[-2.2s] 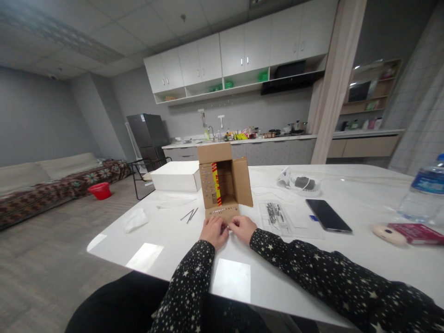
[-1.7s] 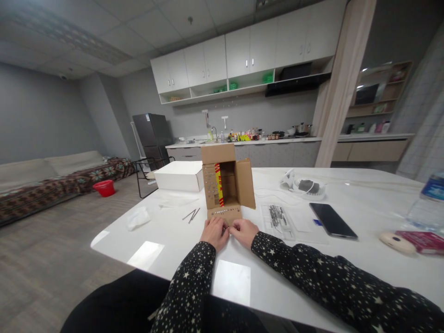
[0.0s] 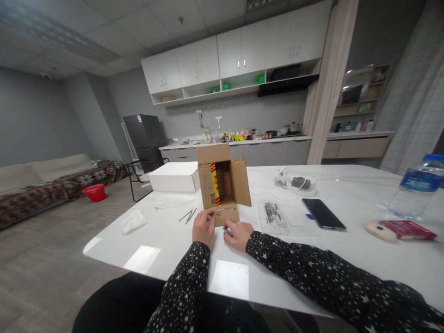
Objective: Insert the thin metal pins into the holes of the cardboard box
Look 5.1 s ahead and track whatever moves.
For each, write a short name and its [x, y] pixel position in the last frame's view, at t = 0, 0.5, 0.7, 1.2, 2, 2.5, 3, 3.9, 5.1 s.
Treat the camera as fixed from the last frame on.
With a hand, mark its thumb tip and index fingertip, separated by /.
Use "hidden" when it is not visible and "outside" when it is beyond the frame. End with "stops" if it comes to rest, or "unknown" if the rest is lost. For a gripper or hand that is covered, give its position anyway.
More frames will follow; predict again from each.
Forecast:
left hand: [213, 216]/[214, 213] [214, 215]/[215, 213] [214, 215]/[216, 214] [216, 215]/[218, 213] [218, 213]/[220, 211] [221, 211]/[224, 211] [222, 214]/[227, 208] [220, 219]/[226, 208] [218, 225]/[222, 225]

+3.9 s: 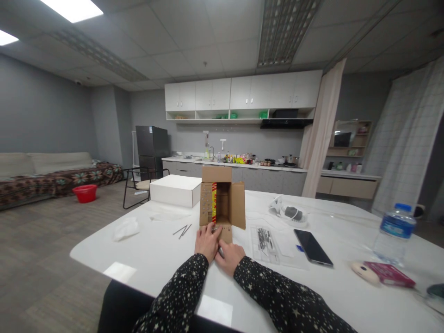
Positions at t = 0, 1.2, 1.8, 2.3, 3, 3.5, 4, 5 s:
left hand: [215, 238]/[222, 227] [213, 243]/[216, 243] [212, 246]/[215, 247] [212, 248]/[214, 247] [213, 248]/[214, 248] [213, 247]/[213, 248] [213, 244]/[214, 245] [216, 231]/[220, 229]

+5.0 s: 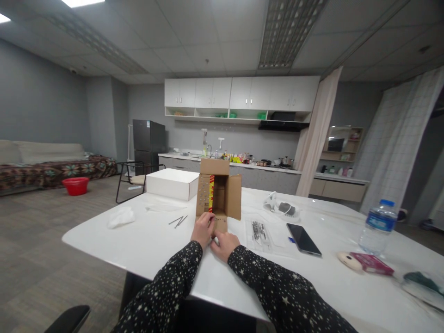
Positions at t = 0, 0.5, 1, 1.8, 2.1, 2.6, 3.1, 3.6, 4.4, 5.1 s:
left hand: [212, 219]/[216, 218] [217, 220]/[219, 219] [217, 220]/[219, 221] [210, 229]/[218, 217] [210, 229]/[217, 218] [209, 230]/[217, 218] [210, 230]/[218, 221] [211, 231]/[218, 221] [206, 229]/[210, 222] [199, 225]/[201, 221]

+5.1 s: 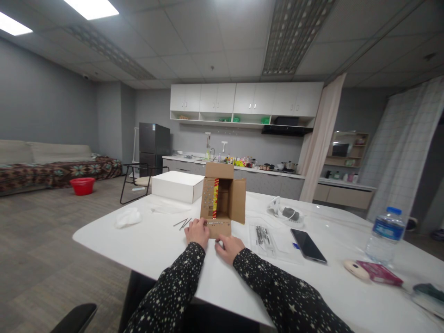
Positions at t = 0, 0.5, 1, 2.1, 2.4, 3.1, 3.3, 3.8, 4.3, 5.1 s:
left hand: [205, 227]/[207, 224] [204, 224]/[204, 224] [206, 224]/[207, 223] [207, 223]/[208, 222] [207, 221]/[207, 221] [214, 232]/[216, 231] [214, 234]/[216, 234] [215, 236]/[217, 235] [213, 234]/[216, 233] [208, 229]/[209, 224]

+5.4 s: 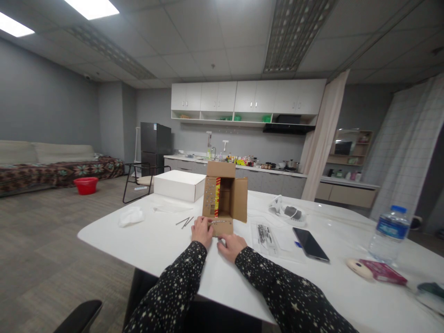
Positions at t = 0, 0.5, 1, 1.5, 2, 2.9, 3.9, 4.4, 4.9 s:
left hand: [210, 227]/[211, 222] [211, 225]/[211, 223] [212, 225]/[212, 225] [215, 231]/[216, 230] [216, 235]/[218, 234] [213, 229]/[215, 224] [211, 225]/[215, 223] [212, 224]/[215, 223] [214, 231]/[217, 229]

